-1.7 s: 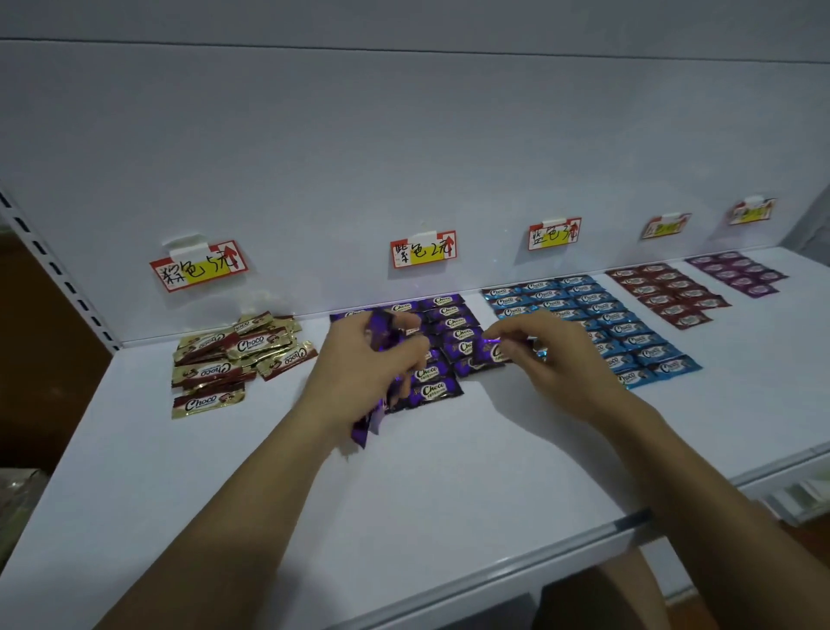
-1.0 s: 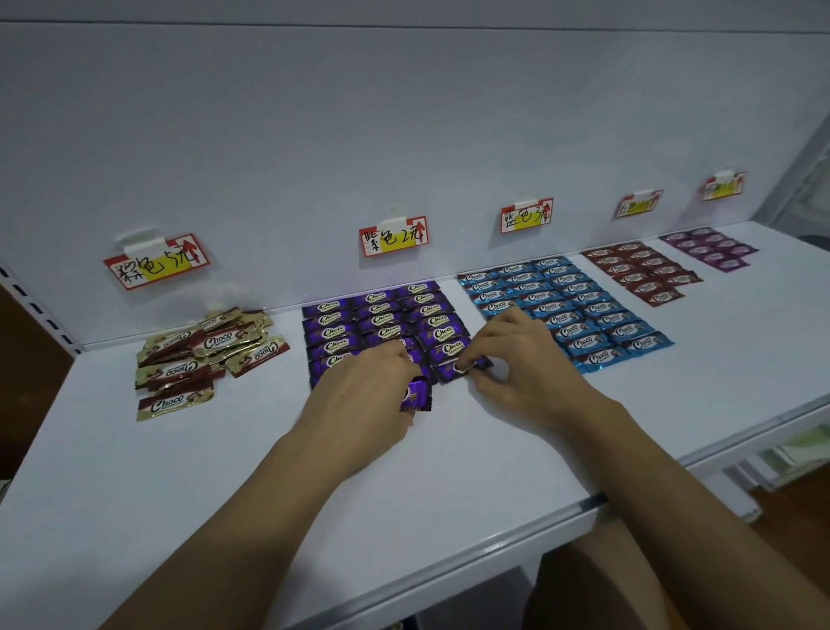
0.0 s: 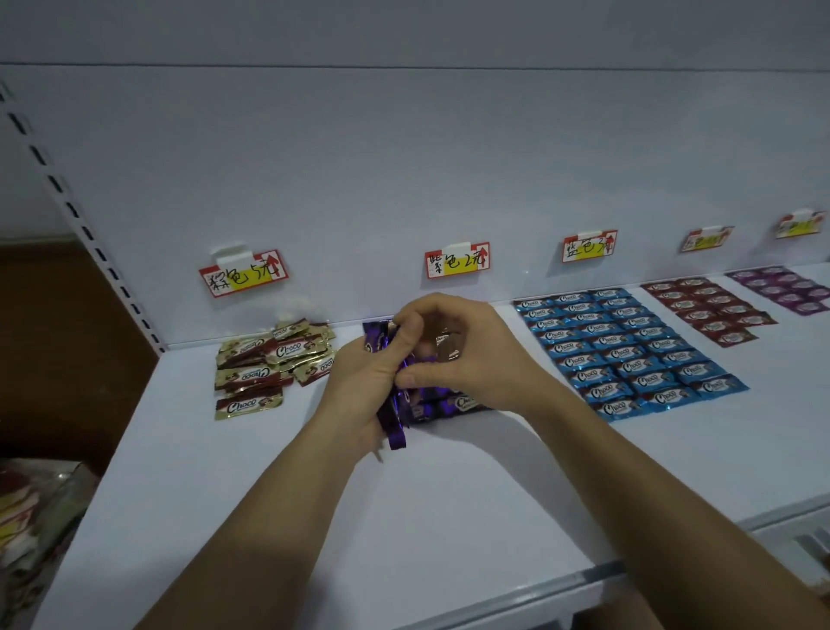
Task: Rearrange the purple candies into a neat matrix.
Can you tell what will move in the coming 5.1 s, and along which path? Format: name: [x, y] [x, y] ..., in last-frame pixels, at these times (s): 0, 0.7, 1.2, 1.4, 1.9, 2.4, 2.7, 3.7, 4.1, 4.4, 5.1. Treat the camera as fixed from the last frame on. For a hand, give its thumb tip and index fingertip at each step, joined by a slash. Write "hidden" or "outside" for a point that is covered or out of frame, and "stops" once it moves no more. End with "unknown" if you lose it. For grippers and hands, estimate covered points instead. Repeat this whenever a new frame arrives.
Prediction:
bunch of purple candies: [388, 383] [381, 380] [354, 376] [351, 375] [349, 378] [350, 378] [347, 375] [362, 375] [339, 360] [395, 355] [411, 421]
purple Choco candy: hidden [409, 338] [448, 361] [449, 397] [419, 459] [407, 443] [406, 439] [422, 433] stops
purple Choco candy: hidden hidden hidden hidden hidden hidden hidden hidden [430, 350] [457, 371] [475, 436]
left hand: [421, 318]/[428, 337] [402, 324]/[406, 333] [380, 324]/[376, 332] [378, 332]/[374, 336] [374, 328]/[368, 332] [375, 330]/[371, 334] [369, 328]/[371, 328] [361, 319]/[365, 331] [371, 322]/[369, 324] [419, 360]/[426, 348] [421, 443]/[408, 436]
right hand: [398, 379]/[400, 328] [426, 346]/[424, 308] [466, 360]/[455, 356] [456, 397]/[454, 390] [478, 428]/[434, 430] [413, 443]/[413, 443] [414, 438]/[412, 442] [404, 346]/[399, 347] [445, 354]/[449, 333] [487, 390]/[483, 388] [473, 447]/[482, 435]

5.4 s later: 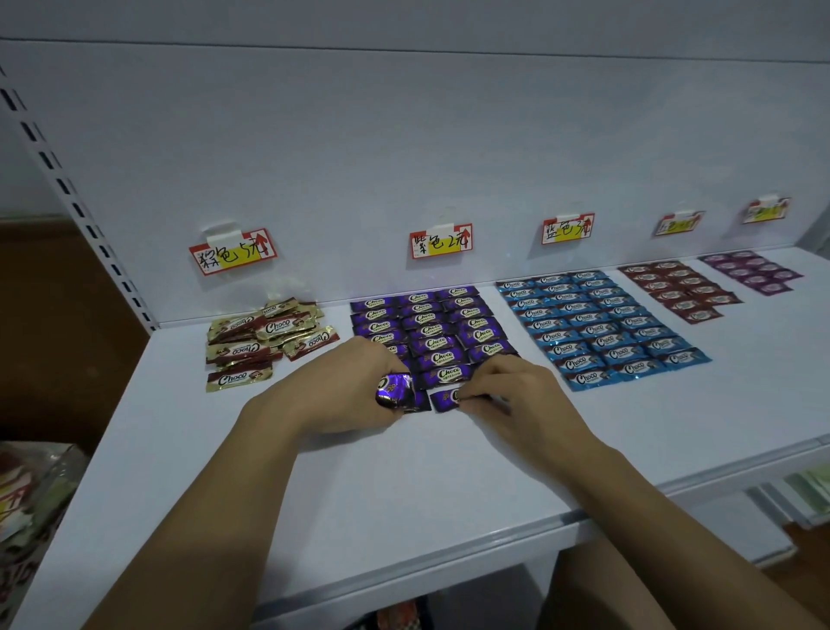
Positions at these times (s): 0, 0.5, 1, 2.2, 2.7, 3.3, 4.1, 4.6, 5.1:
bunch of purple candies: [396, 390] [396, 389] [396, 356] [451, 391] [449, 401] [449, 403] [346, 337] [345, 343] [308, 330]
left hand: [402, 407]/[389, 402] [398, 408]/[389, 404] [443, 410]/[434, 293] [441, 403]/[472, 373] [442, 409]/[468, 376] [447, 407]/[468, 378] [373, 303]/[379, 301] [353, 292]/[346, 302] [301, 283]/[300, 293]
right hand: [461, 406]/[458, 398] [459, 400]/[454, 391] [414, 344]/[410, 323] [537, 350]/[535, 347] [526, 385]/[523, 380] [510, 392]/[506, 385] [424, 378]/[420, 368] [383, 377]/[384, 341] [379, 344]/[385, 333]

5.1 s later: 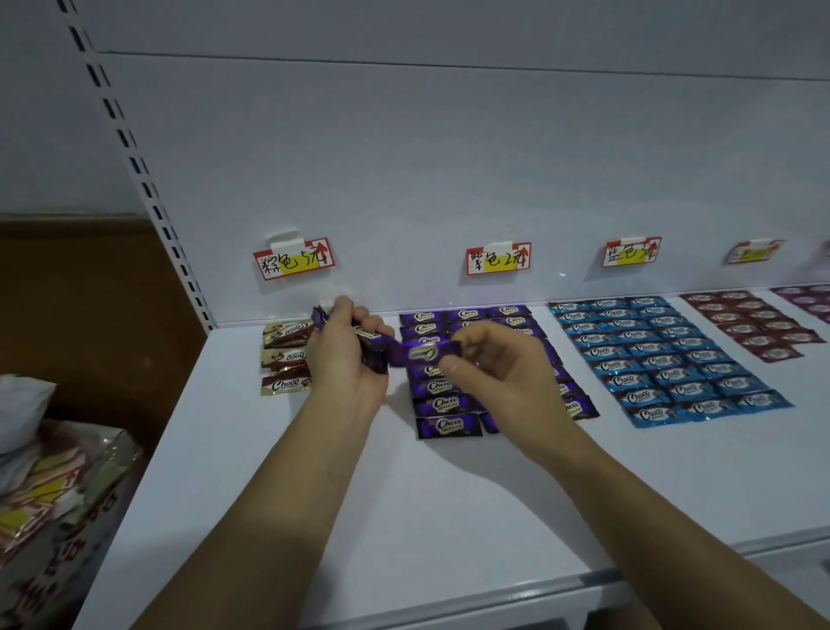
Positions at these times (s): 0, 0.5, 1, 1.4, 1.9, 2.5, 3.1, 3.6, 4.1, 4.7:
bunch of purple candies: [363, 343] [380, 358] [387, 367] [389, 367] [393, 369] [407, 365] [393, 356] [454, 391] [449, 416] [456, 397]
purple Choco candy: [425, 352] [489, 413] [488, 441] [464, 464] [451, 452] [458, 448] stops
purple Choco candy: hidden hidden hidden hidden hidden [417, 356] [448, 343] [520, 445] stops
left hand: [359, 295]/[358, 305] [411, 298]/[412, 306] [414, 311]/[413, 318] [418, 313]/[417, 320] [423, 314]/[422, 322] [416, 309]/[426, 317] [399, 308]/[406, 320] [480, 413]/[460, 413] [462, 453]/[452, 445] [484, 430]/[482, 429]
right hand: [440, 365]/[447, 355] [504, 413]/[505, 404] [507, 440]/[499, 423] [463, 476]/[466, 457] [467, 458]/[458, 449] [426, 380]/[435, 351] [465, 334]/[461, 325] [525, 421]/[535, 426] [526, 454]/[518, 445] [546, 425]/[539, 411]

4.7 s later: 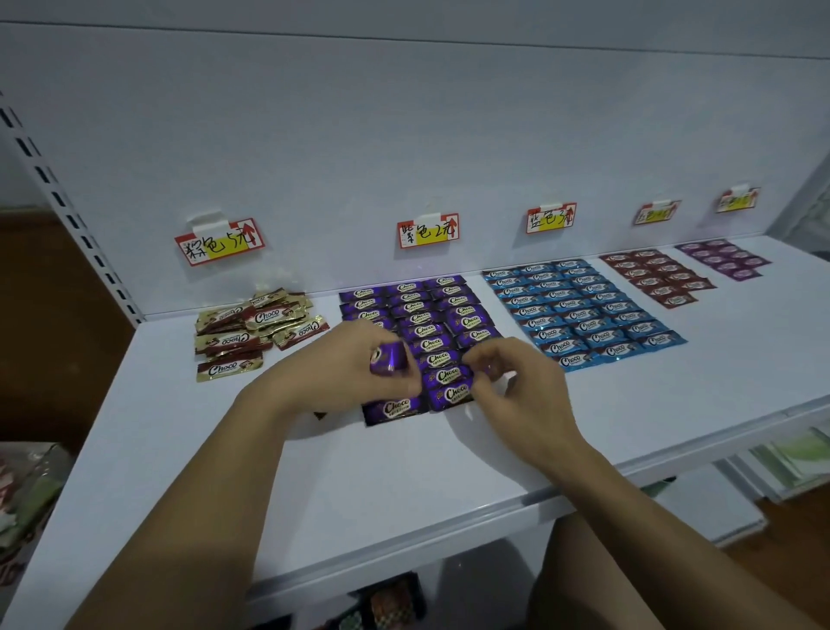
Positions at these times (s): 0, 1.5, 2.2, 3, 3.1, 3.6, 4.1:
bunch of purple candies: [388, 359] [360, 303] [450, 388] [450, 392] [449, 387] [349, 321] [339, 316]
purple Choco candy: hidden [464, 328] [518, 383] [512, 380] [514, 380] [520, 372] [520, 372]
left hand: [416, 386]/[414, 386] [390, 290]/[388, 296] [451, 397]/[466, 382] [449, 398]/[469, 381] [451, 393]/[471, 377] [362, 302]/[361, 257] [340, 284]/[341, 257]
right hand: [475, 377]/[467, 365] [451, 334]/[464, 325] [517, 374]/[510, 364] [512, 387]/[509, 382] [517, 383]/[513, 377] [386, 308]/[392, 297] [358, 328]/[368, 295]

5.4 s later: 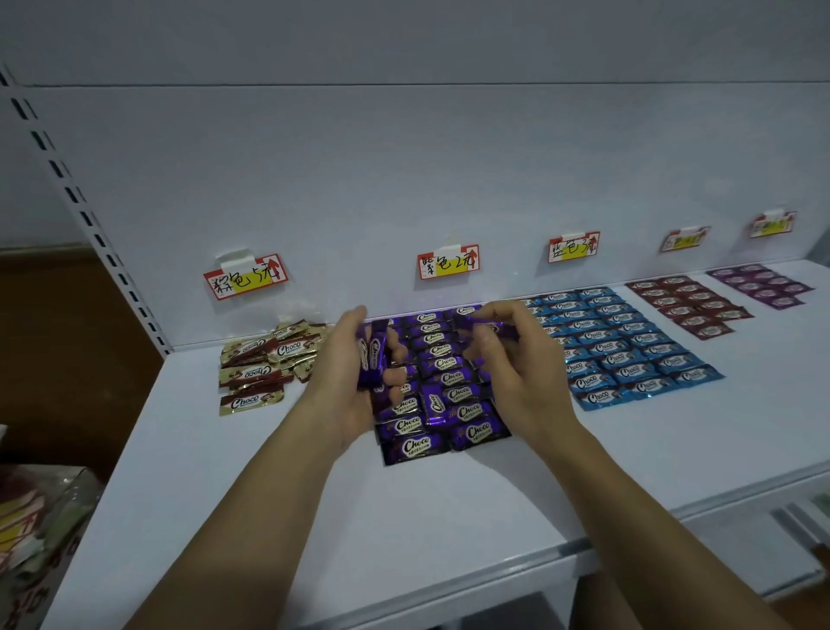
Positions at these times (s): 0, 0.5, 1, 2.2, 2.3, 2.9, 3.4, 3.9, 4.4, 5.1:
bunch of purple candies: [372, 356] [421, 364] [424, 374] [348, 357] [352, 362] [374, 347] [410, 420] [414, 422] [356, 369] [372, 394]
purple Choco candy: [486, 326] [497, 359] [493, 366] [535, 375] [530, 366] hidden hidden hidden [474, 395] [447, 391]
purple Choco candy: [434, 404] [438, 410] [437, 413] [370, 329] [380, 340] hidden hidden hidden hidden hidden
left hand: [379, 312]/[401, 344] [446, 408]/[427, 357] [442, 416]/[420, 377] [363, 332]/[386, 327] [370, 332]/[393, 334] [412, 361]/[406, 361] [431, 457]/[406, 440] [435, 456]/[411, 441] [388, 329]/[391, 335] [423, 383]/[415, 388]
right hand: [481, 326]/[478, 321] [510, 328]/[502, 335] [507, 331]/[499, 336] [531, 336]/[514, 335] [520, 340]/[507, 347] [470, 437]/[467, 432] [511, 394]/[506, 393] [535, 417]/[519, 410] [475, 395]/[481, 375] [463, 390]/[455, 369]

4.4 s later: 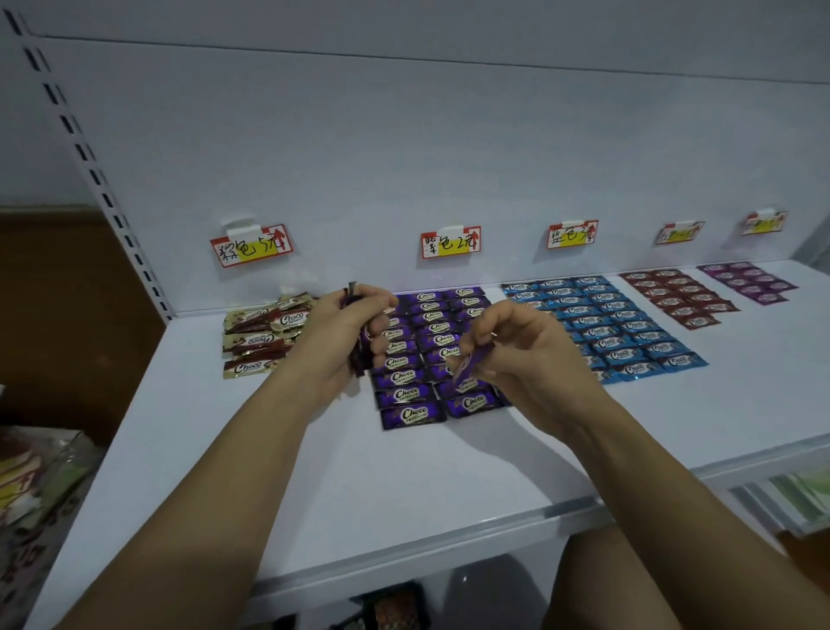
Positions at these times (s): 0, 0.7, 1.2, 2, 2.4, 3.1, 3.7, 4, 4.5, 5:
bunch of purple candies: [358, 338] [373, 361] [361, 336] [370, 332] [363, 344] [389, 327] [414, 408] [415, 409] [418, 369] [377, 340]
purple Choco candy: [472, 362] [446, 359] [419, 440] [411, 440] [427, 438] stops
purple Choco candy: hidden hidden hidden [375, 311] [401, 310] [502, 380] [499, 437] [482, 431] stops
left hand: [390, 301]/[393, 306] [423, 353]/[415, 357] [379, 303]/[382, 296] [386, 298]/[395, 290] [393, 293]/[396, 306] [425, 336]/[413, 342] [438, 448]/[431, 432] [433, 447]/[420, 435] [450, 377]/[442, 393] [388, 289]/[398, 284]
right hand: [471, 365]/[480, 345] [461, 360]/[454, 339] [430, 439]/[429, 429] [426, 436]/[424, 426] [403, 327]/[416, 293] [498, 381]/[497, 367] [513, 435]/[496, 425] [490, 434]/[480, 425] [489, 424]/[482, 407] [394, 371]/[408, 337]

